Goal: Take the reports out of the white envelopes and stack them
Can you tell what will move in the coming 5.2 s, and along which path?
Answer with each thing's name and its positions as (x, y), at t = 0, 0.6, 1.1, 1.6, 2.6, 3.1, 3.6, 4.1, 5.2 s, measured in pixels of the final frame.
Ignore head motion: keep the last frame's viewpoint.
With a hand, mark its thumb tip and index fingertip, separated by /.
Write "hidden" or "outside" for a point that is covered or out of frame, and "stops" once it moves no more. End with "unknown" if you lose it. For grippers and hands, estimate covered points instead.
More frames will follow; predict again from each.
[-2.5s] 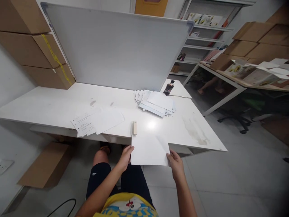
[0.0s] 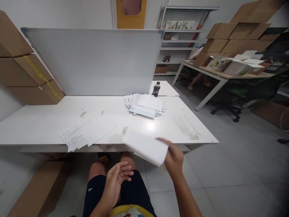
blank white paper set: (145, 147) (145, 107) (148, 108) stops
printed paper set with QR code: hidden (99, 130) (102, 139) (111, 184) (135, 160) (139, 155) (145, 151) (143, 154) (163, 125)
left hand: (121, 165)/(126, 164) (95, 148)/(91, 139) (86, 158)/(94, 147) (92, 186)/(97, 184) (120, 162)/(119, 155) (126, 160)/(126, 156) (132, 158)/(132, 157) (131, 160)/(131, 158) (139, 159)/(142, 161)
right hand: (163, 145)/(157, 138) (153, 113)/(154, 114) (152, 146)/(152, 143) (135, 173)/(135, 153) (149, 162)/(148, 160) (154, 158)/(153, 154) (129, 144)/(124, 135) (130, 145)/(124, 137) (176, 135)/(169, 128)

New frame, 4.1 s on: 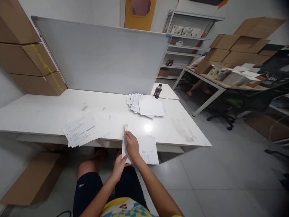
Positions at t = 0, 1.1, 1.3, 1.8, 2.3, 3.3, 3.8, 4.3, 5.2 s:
printed paper set with QR code: (141, 149) (163, 124) (174, 100) (151, 108) stops
printed form set with punched holes: (80, 130) (80, 130) (80, 130) (80, 130) (84, 130) (91, 127) (93, 128) (95, 128) (123, 152)
left hand: (129, 155)/(129, 153) (138, 153)/(140, 156) (120, 159)/(120, 160) (86, 157)/(87, 155) (90, 142)/(86, 135) (84, 139)/(85, 135) (85, 138)/(85, 135) (85, 139)/(87, 132) (109, 166)/(121, 158)
right hand: (129, 141)/(123, 133) (174, 134)/(169, 127) (168, 113)/(165, 108) (154, 124)/(152, 117) (156, 135)/(158, 130) (156, 134)/(158, 129) unknown

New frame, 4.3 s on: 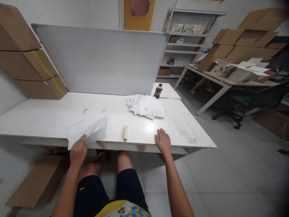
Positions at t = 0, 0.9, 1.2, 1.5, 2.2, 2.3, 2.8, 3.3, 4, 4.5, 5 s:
printed form set with punched holes: (94, 131) (122, 155) (129, 158) (136, 157) (142, 154) (143, 154) (140, 152) (140, 151) (156, 109) (152, 108) (152, 108)
left hand: (85, 142)/(86, 135) (108, 170)/(120, 162) (111, 168)/(119, 159) (117, 167)/(125, 158) (117, 153)/(124, 143) (119, 148)/(126, 138) (120, 147)/(129, 137) (121, 147)/(129, 136) (103, 142)/(104, 131) (98, 145)/(103, 139) (96, 141)/(100, 136)
right hand: (157, 135)/(157, 130) (137, 160)/(135, 154) (144, 162)/(141, 157) (152, 156)/(149, 153) (159, 153)/(157, 148) (159, 153)/(157, 148) (156, 152)/(155, 147) (156, 151)/(155, 147) (170, 113)/(168, 112) (166, 129)/(167, 124) (143, 156)/(140, 155)

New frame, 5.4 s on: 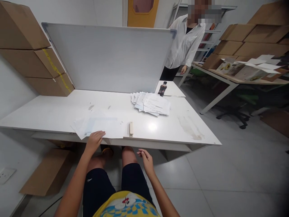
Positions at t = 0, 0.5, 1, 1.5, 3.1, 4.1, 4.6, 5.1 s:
white paper set with torn corner: (105, 127) (107, 126) (109, 135) (110, 137) (126, 161) (135, 168) (138, 154) (144, 147)
left hand: (102, 136)/(106, 134) (102, 134)/(102, 127) (95, 140)/(101, 134) (91, 140)/(97, 135) unknown
right hand: (142, 151)/(139, 150) (133, 149)/(130, 149) (118, 140)/(116, 139) (118, 138)/(118, 136) (142, 158)/(138, 160) (151, 166)/(148, 161) (153, 156)/(151, 151) (158, 146)/(158, 144)

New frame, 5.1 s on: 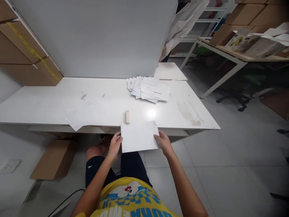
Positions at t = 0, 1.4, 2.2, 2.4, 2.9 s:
white paper set with torn corner: (140, 136) (143, 133) (140, 130) (143, 128) (161, 100)
left hand: (123, 137)/(122, 132) (126, 130)/(125, 121) (125, 127)/(129, 120) (126, 125)/(129, 118) (100, 120)/(92, 114)
right hand: (154, 134)/(154, 132) (156, 131)/(158, 125) (156, 130)/(156, 124) (159, 128)/(158, 122) (177, 102)/(178, 98)

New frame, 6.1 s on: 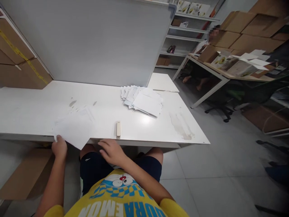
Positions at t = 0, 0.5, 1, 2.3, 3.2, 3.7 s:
plain white paper set: (75, 129) (68, 134) hidden (141, 122) (143, 124) (146, 121)
left hand: (59, 136)/(61, 140) (57, 135)/(55, 138) unknown
right hand: (102, 151)/(98, 144) (91, 141)/(87, 136) (117, 138)/(108, 130) (151, 126)/(149, 125) (150, 126)/(151, 122) (155, 125)/(156, 121)

